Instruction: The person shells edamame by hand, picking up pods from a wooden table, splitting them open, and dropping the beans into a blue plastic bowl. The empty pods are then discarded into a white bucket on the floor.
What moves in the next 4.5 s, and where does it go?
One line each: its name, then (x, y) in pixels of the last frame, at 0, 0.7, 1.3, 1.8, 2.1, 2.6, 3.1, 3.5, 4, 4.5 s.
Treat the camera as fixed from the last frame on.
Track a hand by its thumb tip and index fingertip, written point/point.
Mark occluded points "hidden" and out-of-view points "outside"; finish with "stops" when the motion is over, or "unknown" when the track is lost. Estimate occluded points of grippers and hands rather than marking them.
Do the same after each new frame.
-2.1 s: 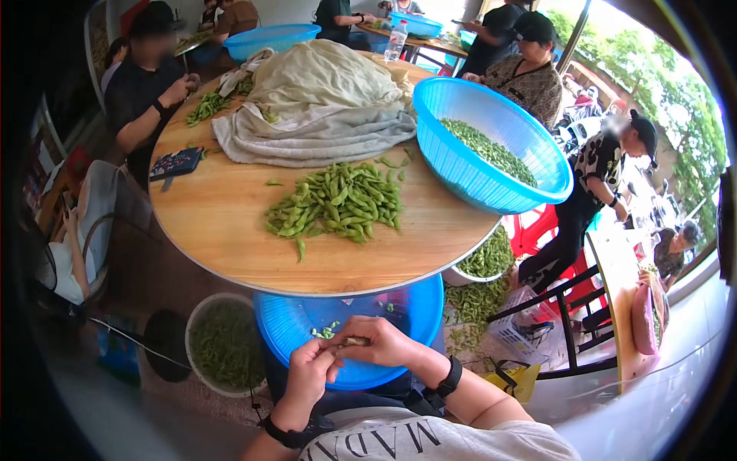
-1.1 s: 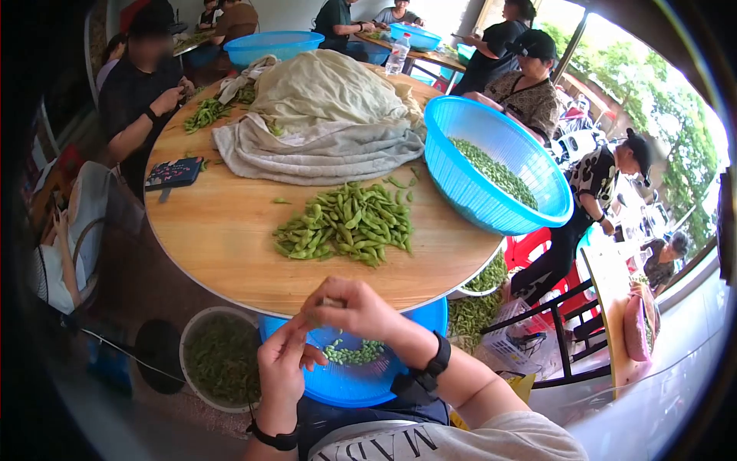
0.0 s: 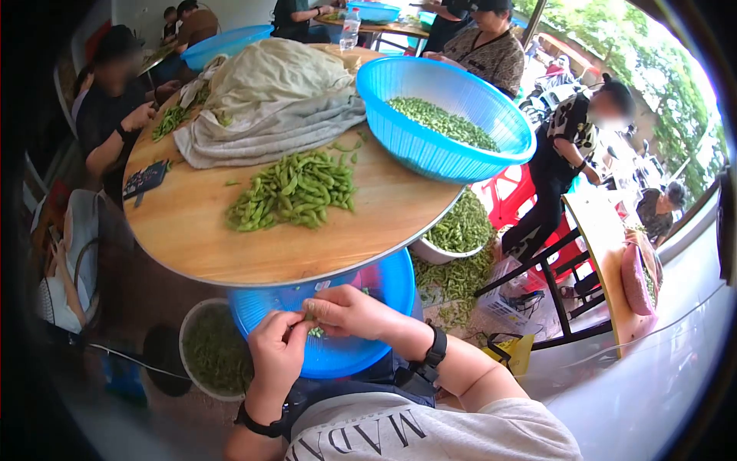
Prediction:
green edamame pod: (309, 316) (301, 329) (214, 340) hidden hidden hidden hidden hidden hidden hidden
green edamame pod: hidden hidden hidden (236, 228) (248, 285) (286, 303) (304, 310) (299, 318) (305, 311) (291, 314)
left hand: (303, 320)/(302, 318) (299, 328)/(304, 331) (220, 344)/(214, 335) (225, 312)/(221, 302) (250, 294)/(249, 284) (285, 310)/(288, 306) (301, 311)/(303, 308) (304, 320)/(303, 319) (293, 303)/(303, 312) (285, 313)/(291, 316)
right hand: (306, 302)/(317, 326) (304, 335)/(314, 325) (296, 299)/(288, 287) (242, 231)/(242, 225) (249, 278)/(255, 283) (288, 287)/(296, 309) (304, 293)/(313, 313) (300, 308)/(317, 315) (303, 302)/(316, 309) (294, 316)/(298, 301)

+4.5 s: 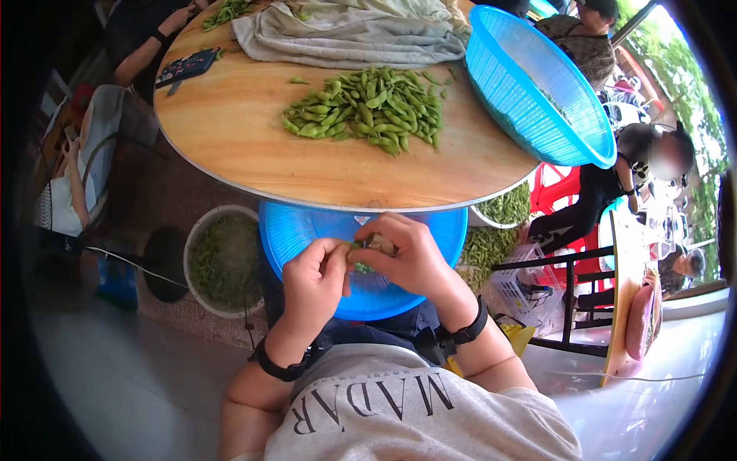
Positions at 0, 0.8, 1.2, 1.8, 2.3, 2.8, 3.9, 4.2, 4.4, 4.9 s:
green edamame pod: (352, 250) (332, 252) (329, 252) (295, 242) hidden hidden hidden hidden hidden hidden
green edamame pod: hidden hidden hidden hidden hidden (353, 150) (373, 235) (364, 235) (361, 238) (352, 256)
left hand: (343, 247)/(350, 252) (327, 254)/(323, 243) (323, 256)/(308, 236) (285, 245)/(286, 233) (206, 256)/(189, 234) (328, 212)/(336, 201) (373, 244)/(374, 232) (365, 243)/(364, 233) (354, 238)/(364, 241) (343, 258)/(349, 265)
right hand: (357, 254)/(365, 237) (348, 254)/(346, 248) (339, 246)/(337, 250) (318, 241)/(320, 237) (306, 140)/(312, 131) (368, 151)/(369, 148) (384, 222)/(385, 245) (371, 226)/(375, 244) (367, 238)/(375, 245) (362, 259)/(364, 248)

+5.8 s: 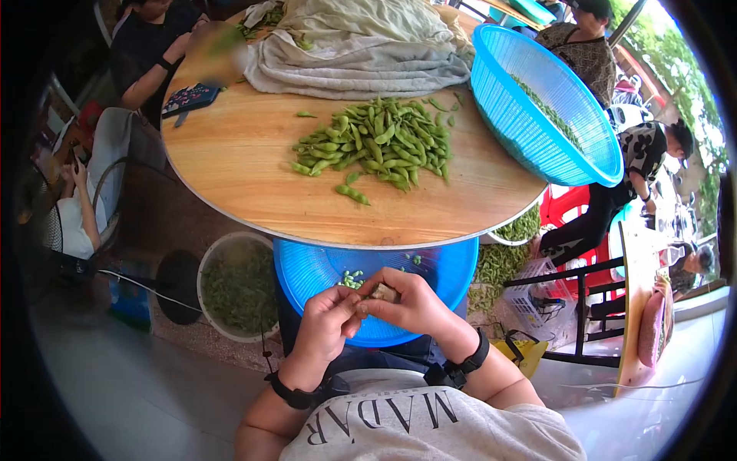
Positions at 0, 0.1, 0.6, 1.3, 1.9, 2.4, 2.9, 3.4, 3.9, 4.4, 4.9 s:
green edamame pod: (352, 194) (352, 194) (355, 197) (366, 288) (375, 286) (383, 298) (376, 306) (375, 303) (372, 306) hidden hidden
left hand: (355, 295)/(359, 302) (347, 296)/(351, 301) (264, 280)/(259, 264) (363, 301)/(362, 287) (373, 294)/(374, 288) (374, 291)/(382, 295) (376, 305)/(381, 301) (369, 309)/(374, 282) (362, 313)/(375, 292) (246, 291)/(244, 273) (222, 244)/(224, 233)
right hand: (366, 309)/(367, 296) (371, 306)/(371, 293) (363, 210)/(371, 204) (379, 275)/(373, 302) (381, 283)/(383, 297) (399, 289)/(397, 305) (390, 302)/(386, 289) (386, 316)/(384, 298) (384, 311)/(383, 300) (354, 188)/(362, 187) (346, 172)/(348, 171)

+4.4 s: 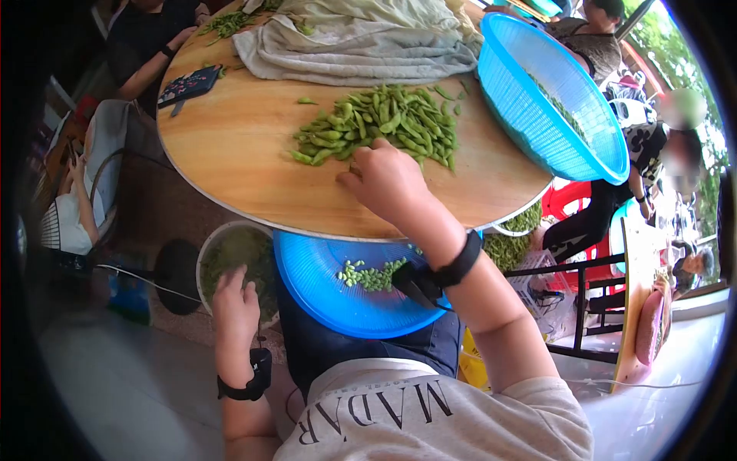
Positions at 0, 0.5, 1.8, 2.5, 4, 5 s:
green edamame pod: hidden (350, 139) (365, 262) (387, 278) (378, 287) (358, 285)
left hand: (246, 285)/(243, 266) (221, 238)/(223, 226) (357, 277)/(358, 265) (378, 289)/(382, 278) (369, 291)/(371, 281) (358, 287)/(358, 279)
right hand: (358, 178)/(366, 177) (349, 161)/(352, 160) (384, 244)/(368, 274) (396, 267)/(395, 287) (390, 287)/(390, 279) (365, 295)/(371, 285)

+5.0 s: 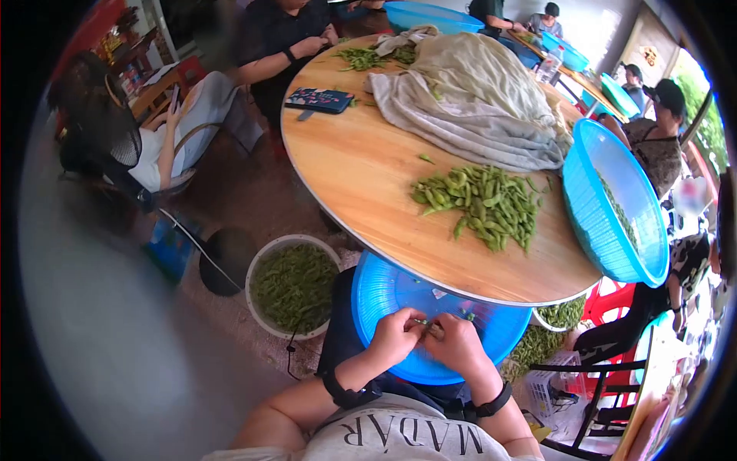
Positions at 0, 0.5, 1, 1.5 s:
green edamame pod: (423, 324) (317, 293) hidden hidden
green edamame pod: (459, 226) (459, 226) (423, 270) (436, 299)
left hand: (421, 326)/(422, 319) (317, 294)/(317, 282) (417, 276)/(427, 271) (447, 312)/(447, 300)
right hand: (427, 334)/(434, 327) (461, 284)/(465, 281) (436, 282)/(439, 272) (484, 292)/(462, 312)

